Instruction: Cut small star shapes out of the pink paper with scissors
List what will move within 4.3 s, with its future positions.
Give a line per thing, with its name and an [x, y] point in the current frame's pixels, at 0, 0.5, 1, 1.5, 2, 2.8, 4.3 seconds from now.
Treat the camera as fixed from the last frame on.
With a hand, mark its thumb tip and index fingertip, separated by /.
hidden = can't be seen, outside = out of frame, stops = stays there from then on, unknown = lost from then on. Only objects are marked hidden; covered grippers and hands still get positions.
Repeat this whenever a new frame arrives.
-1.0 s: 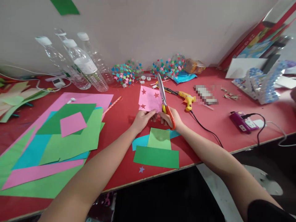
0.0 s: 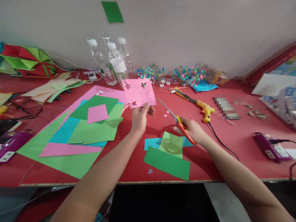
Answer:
pink paper with star cutouts: [139, 93] [143, 95] [145, 97] [146, 97] [144, 95] [144, 96] [144, 101]
red and yellow handled scissors: [178, 120] [173, 125] [173, 123] stops
left hand: [150, 102]/[152, 109] [153, 106]/[156, 113] [156, 105]/[159, 111] [156, 106]/[159, 109] [154, 105]/[156, 110] [154, 106]/[156, 111] [154, 108]/[160, 116]
right hand: [172, 127]/[181, 128] [169, 133]/[179, 135] [169, 130]/[176, 137] [169, 128]/[176, 136] [169, 129]/[177, 137] [168, 129]/[176, 137] [169, 128]/[171, 139]

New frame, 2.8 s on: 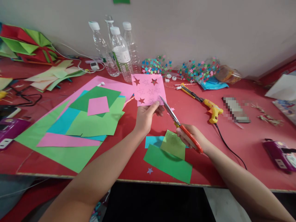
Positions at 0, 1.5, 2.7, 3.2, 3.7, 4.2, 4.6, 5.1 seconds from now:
pink paper with star cutouts: [149, 90] [148, 96] [149, 92] [150, 86] [156, 82] [158, 83] [158, 85] [161, 84]
left hand: [159, 102]/[161, 108] [160, 104]/[165, 114] [156, 100]/[160, 108] [157, 99]/[157, 105] [157, 98]/[155, 104] stops

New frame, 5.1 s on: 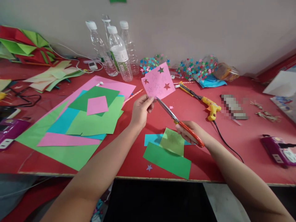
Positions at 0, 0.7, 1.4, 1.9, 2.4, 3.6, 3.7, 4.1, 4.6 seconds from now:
pink paper with star cutouts: [158, 82] [160, 85] [160, 85] [152, 85] [151, 86] [152, 88] [152, 88] [152, 86] [160, 87]
left hand: [154, 97]/[152, 104] [154, 98]/[152, 106] [154, 99]/[153, 107] [156, 100]/[154, 104] [157, 100]/[156, 104] [159, 101]/[158, 106] [158, 101]/[158, 106] [158, 101]/[157, 106] [151, 97]/[150, 101]
right hand: [172, 126]/[180, 134] [171, 126]/[179, 135] [170, 126]/[179, 134] [173, 125]/[177, 135] [171, 125]/[174, 136] [171, 124]/[176, 135] [170, 125]/[177, 135] [171, 125]/[177, 135] [171, 126]/[179, 136]

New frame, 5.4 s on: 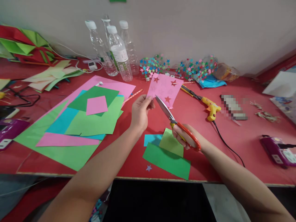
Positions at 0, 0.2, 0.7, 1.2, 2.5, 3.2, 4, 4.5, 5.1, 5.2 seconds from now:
pink paper with star cutouts: [165, 89] [166, 89] [166, 92] [166, 94] [166, 96] [167, 98] [167, 98] [165, 87] stops
left hand: [153, 95]/[151, 102] [153, 95]/[153, 101] [151, 96]/[151, 102] [150, 97]/[151, 101] [150, 97]/[150, 101] [152, 97]/[151, 104] [153, 98]/[152, 105] [154, 101]/[155, 106] [156, 99]/[157, 105] [156, 100]/[157, 105]

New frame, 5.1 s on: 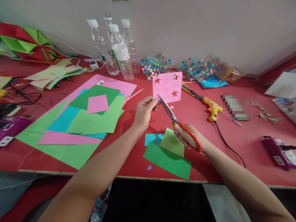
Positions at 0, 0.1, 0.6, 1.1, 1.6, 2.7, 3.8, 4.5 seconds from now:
pink paper with star cutouts: [167, 87] [167, 87] [167, 87] [170, 91] [167, 101] [163, 104] stops
left hand: [158, 99]/[159, 105] [158, 99]/[159, 105] [157, 99]/[159, 104] [155, 98]/[156, 103] stops

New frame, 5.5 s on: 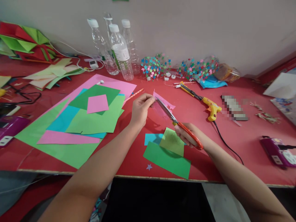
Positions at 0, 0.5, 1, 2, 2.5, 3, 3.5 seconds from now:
pink paper with star cutouts: [163, 105] [161, 105] [162, 106] [166, 107] [169, 106] [169, 107] [170, 105]
right hand: [171, 126]/[180, 136] [173, 126]/[180, 137] [177, 125]/[179, 136] [175, 124]/[177, 136] [175, 127]/[179, 135] [174, 125]/[181, 134] [170, 125]/[176, 136]

